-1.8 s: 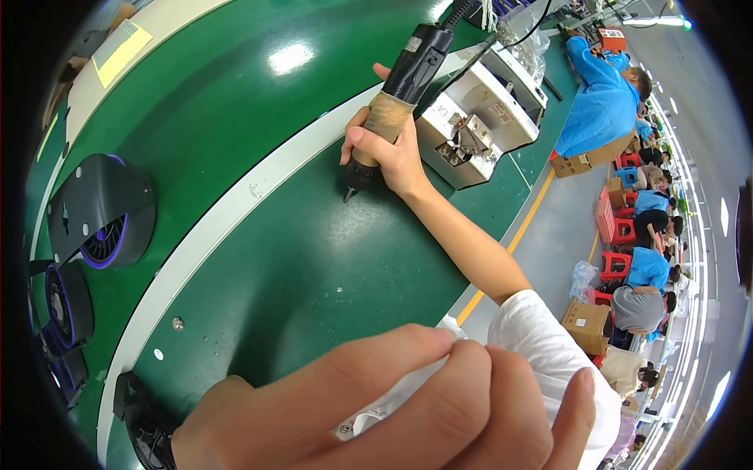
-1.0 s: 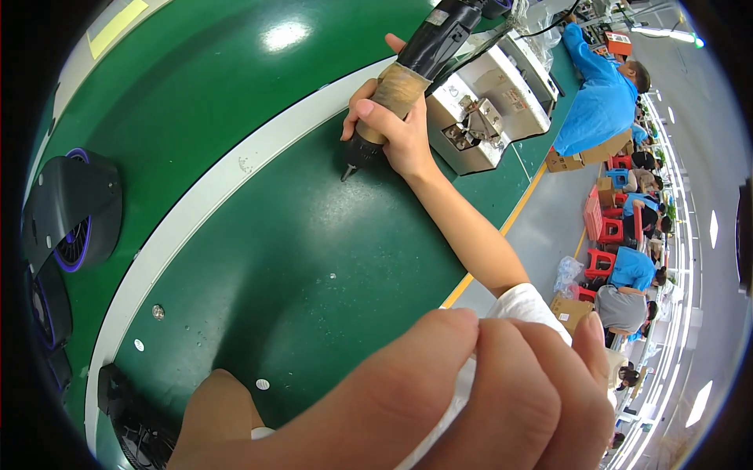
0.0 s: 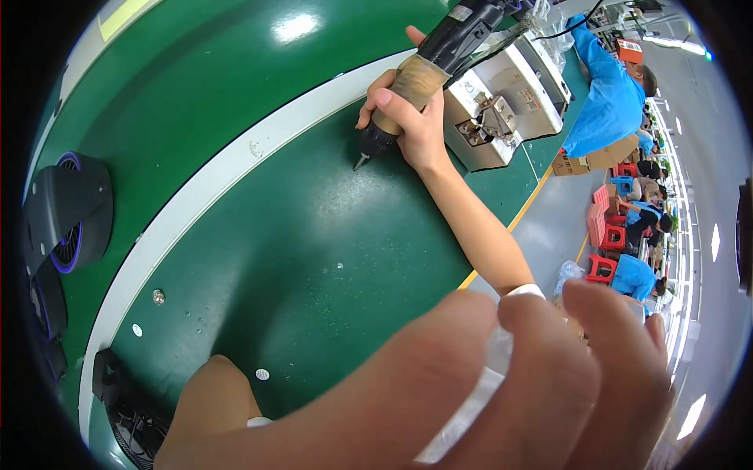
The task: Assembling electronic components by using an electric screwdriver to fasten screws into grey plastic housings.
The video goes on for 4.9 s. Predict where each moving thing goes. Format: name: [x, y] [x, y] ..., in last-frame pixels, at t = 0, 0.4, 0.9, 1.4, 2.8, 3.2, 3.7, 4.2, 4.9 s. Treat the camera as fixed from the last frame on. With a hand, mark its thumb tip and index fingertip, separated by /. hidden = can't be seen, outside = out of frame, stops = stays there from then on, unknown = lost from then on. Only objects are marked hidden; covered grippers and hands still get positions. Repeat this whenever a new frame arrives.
black electric screwdriver with tan taped grip: [427, 66] [428, 69] [428, 71] [409, 65] [439, 68] [466, 87] stops
left hand: [416, 368]/[469, 311] [435, 372]/[489, 310] [441, 377]/[497, 310] [438, 398]/[508, 292] [435, 183]/[427, 71] [462, 270]/[490, 160] [430, 303]/[455, 199] [365, 173]/[369, 68] [302, 108]/[300, 35]
right hand: [377, 94]/[410, 31] [379, 92]/[411, 32] [379, 95]/[412, 32] [373, 93]/[408, 32] [425, 110]/[458, 48] [446, 223]/[453, 121] [374, 259]/[309, 223] [256, 128]/[245, 119] [237, 91]/[226, 80]

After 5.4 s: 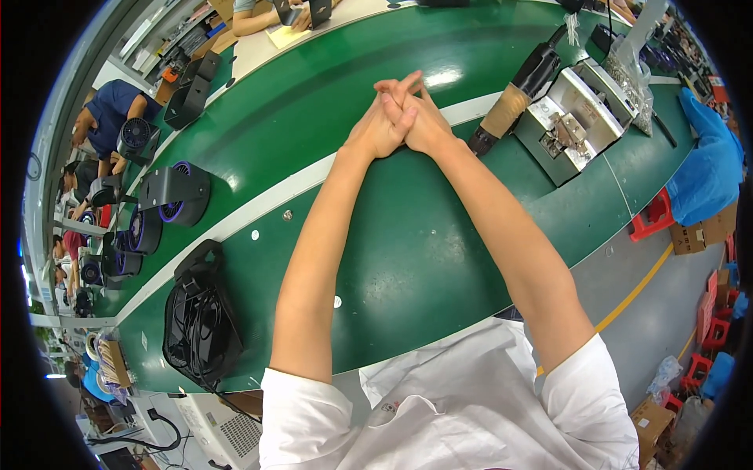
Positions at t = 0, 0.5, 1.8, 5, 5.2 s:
left hand: [416, 110]/[416, 73] [414, 104]/[418, 70] [376, 131]/[386, 82] unknown
right hand: [383, 97]/[379, 87] [386, 99]/[392, 84] [356, 113]/[368, 98] [329, 101]/[361, 83] [334, 101]/[370, 86]

